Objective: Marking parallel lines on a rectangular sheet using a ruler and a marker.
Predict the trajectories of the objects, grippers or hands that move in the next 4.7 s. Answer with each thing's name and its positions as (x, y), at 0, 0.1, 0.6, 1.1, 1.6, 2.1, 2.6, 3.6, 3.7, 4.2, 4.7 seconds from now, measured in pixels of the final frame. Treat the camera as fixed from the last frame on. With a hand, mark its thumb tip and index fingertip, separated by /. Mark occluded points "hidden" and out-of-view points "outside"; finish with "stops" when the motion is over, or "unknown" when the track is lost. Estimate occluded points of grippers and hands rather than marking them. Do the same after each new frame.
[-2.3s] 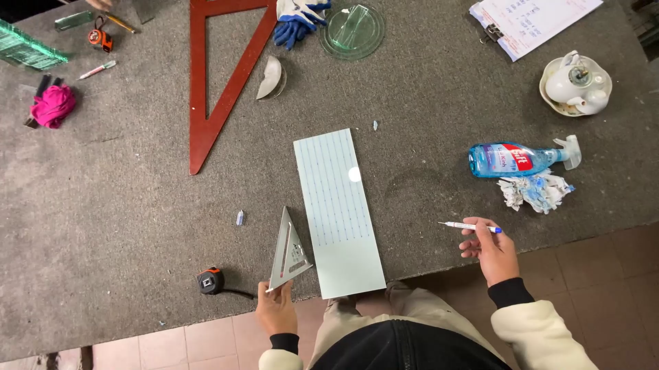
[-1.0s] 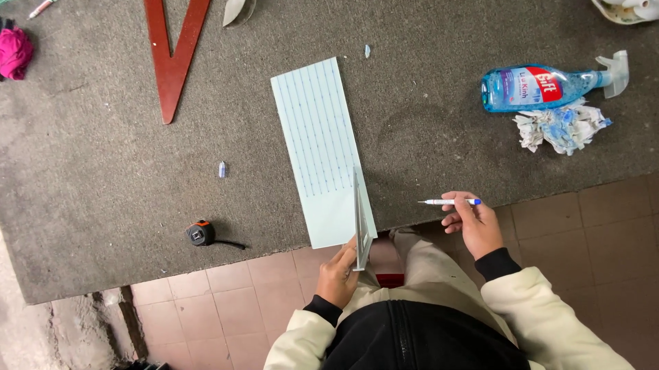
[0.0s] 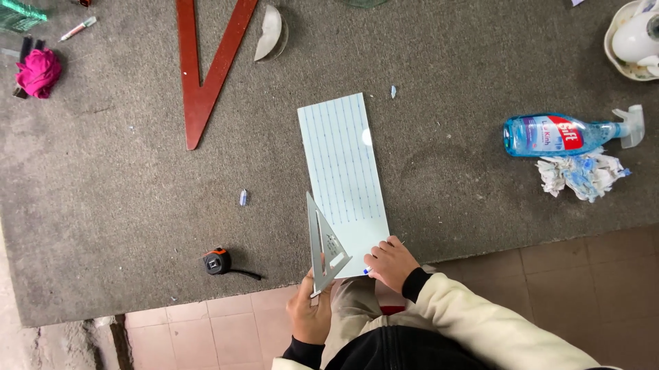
silver metal triangle square: (325, 249) (323, 244) (348, 223) (374, 222) (378, 221) stops
white marker with blue end: (369, 270) (366, 263) (386, 233) (387, 239) (389, 238) (391, 239) (390, 239) (389, 240) (389, 240) (389, 243) (409, 229)
pale lined rectangular glass sheet: (345, 186) (344, 181) (335, 160) (335, 151) stops
left hand: (332, 281)/(320, 263) (330, 277)/(317, 256) (340, 255)/(350, 242) (362, 257)/(374, 255) (370, 254)/(372, 260) (376, 251)/(375, 258) (378, 256)/(367, 244) (382, 244)/(385, 204) (386, 242)/(385, 203) (380, 248)/(383, 203) (377, 248)/(372, 194)
right hand: (370, 271)/(375, 264) (369, 266)/(374, 256) (381, 235)/(390, 230) (382, 243)/(384, 230) (386, 242)/(386, 228) (391, 244)/(387, 229) (390, 242)/(386, 231) (392, 243)/(388, 232) (392, 243)/(387, 232) (391, 247)/(388, 236) (413, 230)/(405, 222)

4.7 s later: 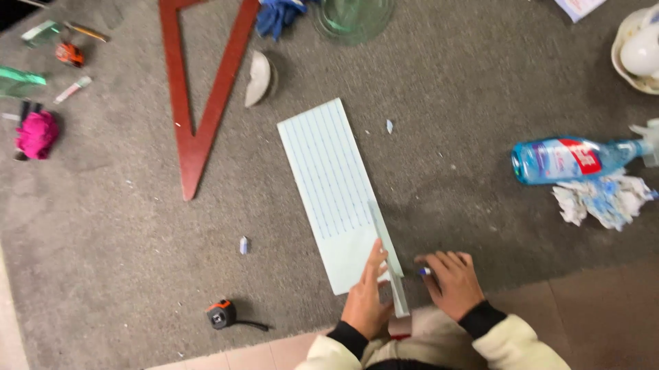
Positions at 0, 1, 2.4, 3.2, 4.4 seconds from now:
white marker with blue end: (424, 271) (401, 233) (419, 289) (420, 273) (418, 271)
left hand: (391, 300)/(380, 242) (393, 299)/(386, 255) (400, 297)/(386, 254) (386, 297)/(381, 263) (380, 303)/(378, 269)
right hand: (428, 272)/(418, 263) (399, 238)/(394, 227) (409, 289)/(410, 283) (423, 257)/(403, 260) (422, 253)/(410, 273)

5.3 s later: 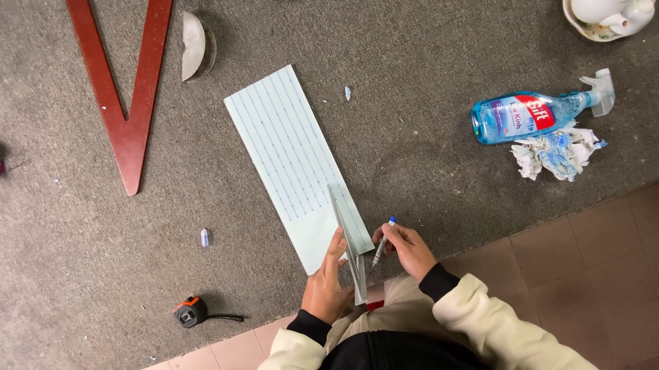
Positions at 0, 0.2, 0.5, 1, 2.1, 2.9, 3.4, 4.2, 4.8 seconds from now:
white marker with blue end: (383, 244) (384, 244) (384, 242) (385, 243) (369, 209) (370, 209) (361, 206) (359, 208) (356, 209)
right hand: (385, 225)/(377, 246) (386, 225)/(377, 246) (387, 225)/(378, 246) (388, 225)/(379, 246) (370, 211)/(361, 207) (373, 211)/(363, 206) (363, 211)/(353, 200) (361, 214)/(350, 203) (358, 214)/(348, 202)

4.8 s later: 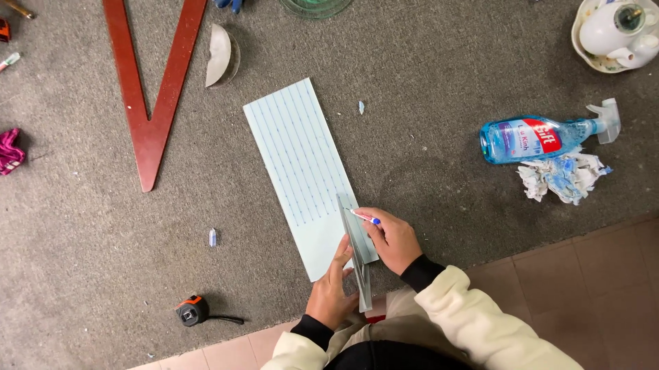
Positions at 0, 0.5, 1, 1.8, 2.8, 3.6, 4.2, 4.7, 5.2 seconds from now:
silver metal triangle square: (356, 257) (357, 257) (357, 256) (360, 257) (344, 262) stops
white marker with blue end: (364, 217) (364, 218) (361, 223) (379, 267) (402, 240) (399, 241) (395, 241) (395, 239) (388, 235)
left hand: (358, 289)/(353, 252) (357, 289)/(353, 255) (356, 291)/(353, 255) (361, 289)/(354, 253) (342, 296)/(338, 259) (347, 293)/(342, 261) stops
right hand: (366, 223)/(357, 210) (366, 224)/(356, 211) (360, 227)/(351, 215) (383, 271)/(369, 260) (407, 246)/(394, 237) (404, 247)/(391, 237) (400, 245)/(387, 236) (400, 244)/(387, 234) (391, 240)/(380, 231)

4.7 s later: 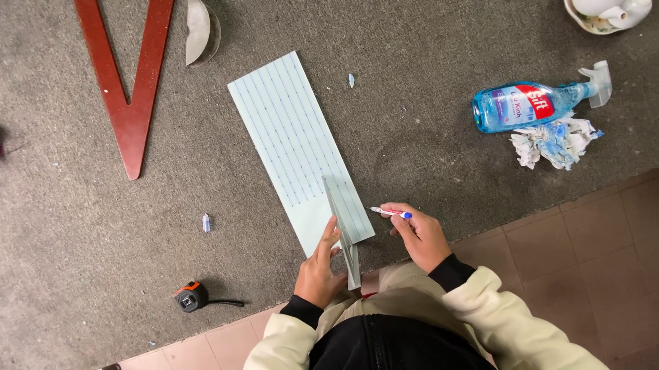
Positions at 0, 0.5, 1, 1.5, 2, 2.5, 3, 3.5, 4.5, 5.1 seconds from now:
white marker with blue end: (390, 212) (383, 209) (356, 197) (354, 196) (347, 195) (346, 199) (356, 219) (367, 249) (385, 223) (389, 222)
right hand: (395, 216)/(382, 207) (386, 213)/(374, 204) (358, 203)/(348, 194) (356, 202)/(346, 192) (347, 200)/(338, 190) (345, 203)/(336, 192) (355, 224)/(345, 212) (367, 254)/(357, 243) (393, 225)/(380, 220) (395, 223)/(384, 218)

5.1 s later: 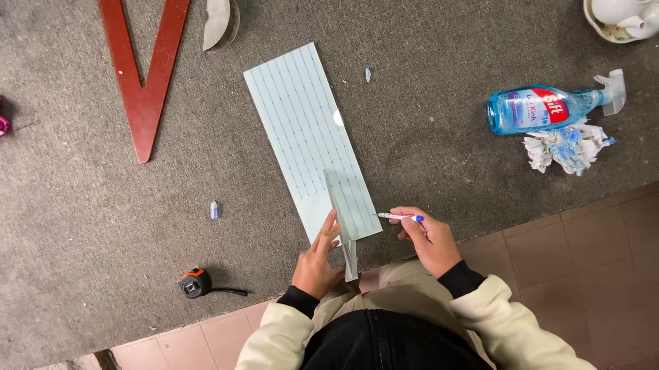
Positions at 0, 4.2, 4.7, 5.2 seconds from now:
silver metal triangle square: (344, 229) hidden (340, 216) (335, 222)
white marker with blue end: (398, 217) hidden hidden outside

